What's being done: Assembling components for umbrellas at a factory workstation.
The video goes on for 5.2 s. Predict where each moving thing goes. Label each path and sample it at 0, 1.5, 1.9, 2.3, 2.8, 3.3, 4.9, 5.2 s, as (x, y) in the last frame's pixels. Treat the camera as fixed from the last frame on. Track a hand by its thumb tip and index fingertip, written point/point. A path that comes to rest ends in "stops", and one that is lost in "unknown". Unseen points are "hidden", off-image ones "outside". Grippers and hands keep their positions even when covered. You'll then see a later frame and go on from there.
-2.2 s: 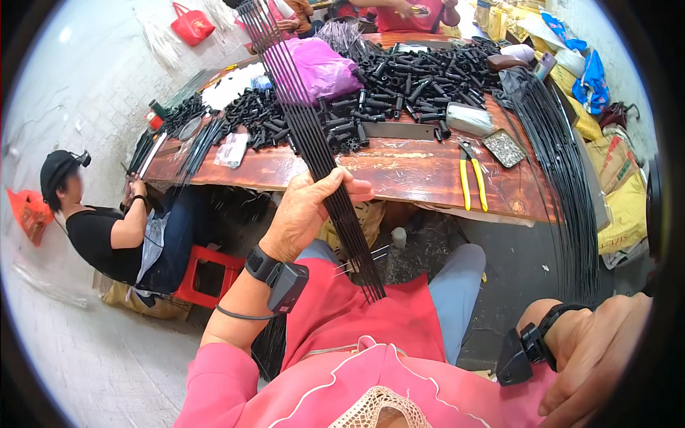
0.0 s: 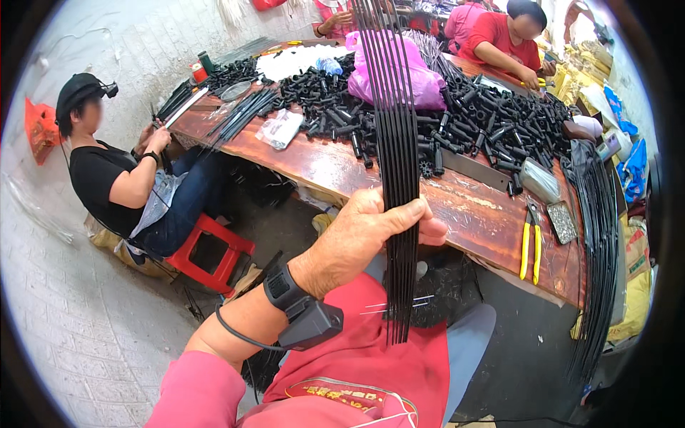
bundle of black umbrella ribs: (399, 177) (463, 180) (462, 176) (433, 160) (433, 162) (419, 133) (422, 125) (425, 141)
left hand: (423, 204)/(431, 218) (482, 216)/(487, 227) (475, 196)/(482, 214) (454, 183)/(462, 200) (457, 169)/(467, 188) (449, 179)/(458, 196) (442, 221)/(454, 235) (461, 212)/(467, 222)

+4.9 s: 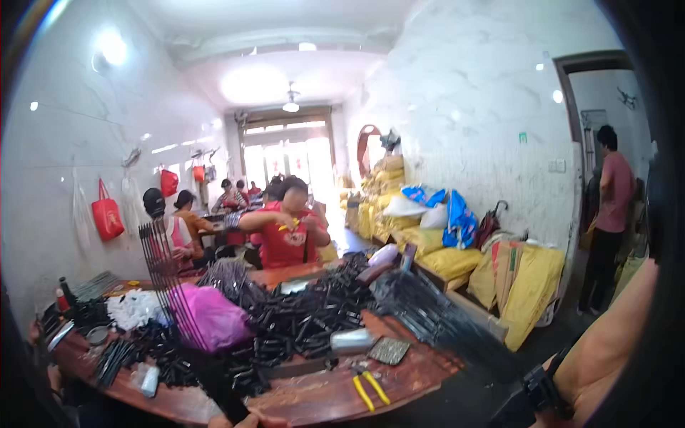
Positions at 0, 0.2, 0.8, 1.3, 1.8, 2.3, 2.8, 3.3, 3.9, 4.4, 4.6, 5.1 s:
bundle of black umbrella ribs: (210, 374) (215, 382) (222, 382) (240, 390) (260, 415) (337, 389) (338, 372) (330, 369) (318, 412) outside outside outside
left hand: (247, 418)/(263, 421) (254, 410)/(266, 411) (249, 402)/(262, 407) (232, 369)/(247, 374) (243, 403)/(256, 400) (342, 427)/(356, 414) (258, 417)/(265, 410) outside outside outside (252, 384)/(254, 364) outside/(274, 418)
right hand: (547, 204)/(574, 140) (480, 250)/(501, 186) (406, 366)/(428, 307) outside (291, 423)/(293, 400) (354, 353)/(349, 362) (318, 392)/(324, 392) (308, 390)/(309, 387) outside/(301, 423) outside outside outside

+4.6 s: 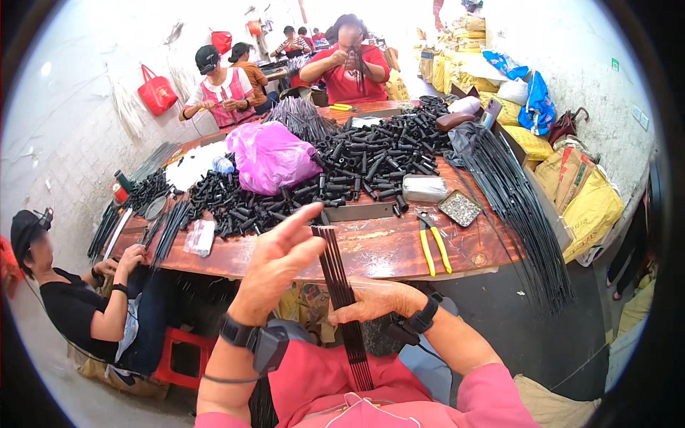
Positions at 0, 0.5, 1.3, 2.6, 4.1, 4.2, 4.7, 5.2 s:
bundle of black umbrella ribs: (344, 303) (338, 343) (355, 360) (358, 363) stops
left hand: (318, 236)/(322, 210) (327, 307)/(341, 285) (351, 303)/(359, 292) (353, 298)/(363, 291) (350, 301)/(359, 294) (352, 301)/(362, 293) (334, 311)/(337, 305) (323, 297)/(331, 294)
right hand: (335, 322)/(338, 316) (335, 322)/(329, 337) (343, 323)/(347, 339) (464, 427)/(455, 417) (355, 331)/(358, 328) (345, 327)/(344, 328) (338, 324)/(336, 327) (343, 317)/(340, 323)

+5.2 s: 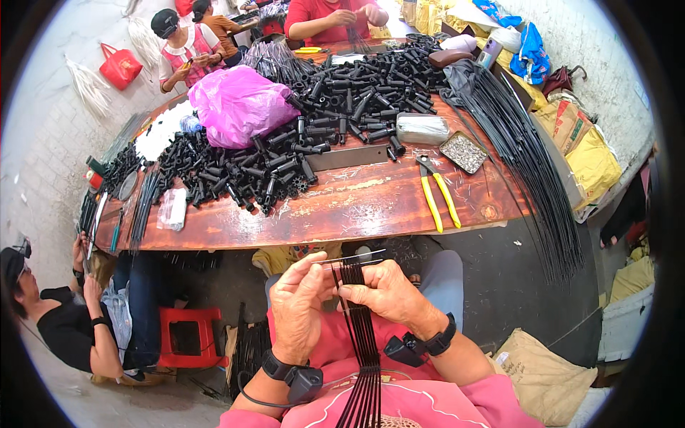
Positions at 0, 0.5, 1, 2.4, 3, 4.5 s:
short black plastic notch: hidden hidden hidden hidden (235, 204) (245, 219)
left hand: (314, 265)/(323, 260) (307, 264)/(316, 260) (252, 207)/(256, 201) (247, 199)/(240, 203) (246, 204)/(239, 211) (259, 221)/(252, 222)
right hand: (340, 288)/(336, 293) (340, 290)/(333, 290) (343, 295)/(342, 301) (342, 297)/(341, 300) (336, 297)/(347, 308) (335, 298)/(337, 303)

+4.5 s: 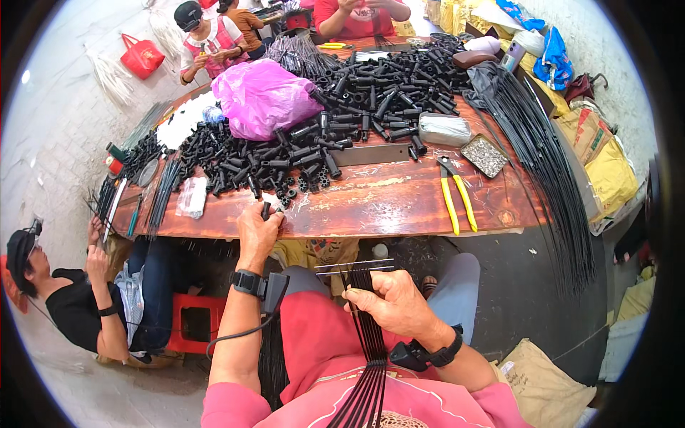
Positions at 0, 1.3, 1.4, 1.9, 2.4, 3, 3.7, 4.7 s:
short black plastic notch: (265, 211) (336, 252) (336, 252) (339, 254) (330, 251) (321, 250) (328, 262) (326, 266)
long black plastic runner: hidden (309, 258) (308, 257) (310, 261) (305, 268) (293, 271) (301, 283) (301, 286)
left hand: (279, 214)/(272, 214) (329, 253)/(332, 234) (329, 258)/(331, 234) (327, 259)/(330, 240) (332, 256)/(332, 244) (320, 254)/(316, 245) (322, 272)/(318, 256) (316, 275)/(315, 242)
right hand: (349, 294)/(350, 299) (348, 291)/(351, 299) (348, 291)/(350, 301) (350, 287)/(351, 296) (344, 286)/(352, 293) (341, 280)/(352, 290) (345, 286)/(343, 292) (345, 295)/(347, 297)

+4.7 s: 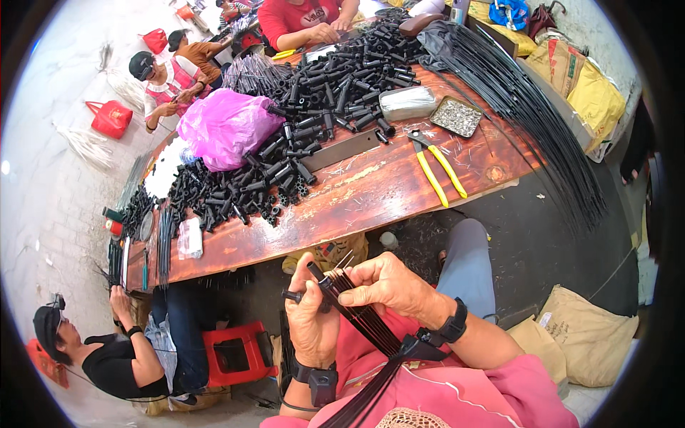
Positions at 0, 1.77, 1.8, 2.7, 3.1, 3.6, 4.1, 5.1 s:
short black plastic notch: (318, 274) (344, 253) (344, 251) (348, 257) (345, 259) (346, 261) (348, 263) (336, 276)
long black plastic runner: (300, 299) (314, 294) (308, 290) (322, 226) (322, 230) (326, 236) (331, 236) (316, 248)
left hand: (310, 285)/(304, 253) (319, 274)/(320, 252) (312, 274)/(315, 255) (320, 223)/(324, 202) (322, 233)/(326, 204) (322, 241)/(329, 209) (342, 264)/(318, 199) (332, 289)/(300, 238)
right hand: (343, 298)/(347, 299) (352, 276)/(338, 252) (352, 275)/(339, 251) (356, 272)/(345, 259) (355, 273)/(344, 264) (353, 275)/(346, 269) (357, 270)/(348, 263) (345, 286)/(325, 266)

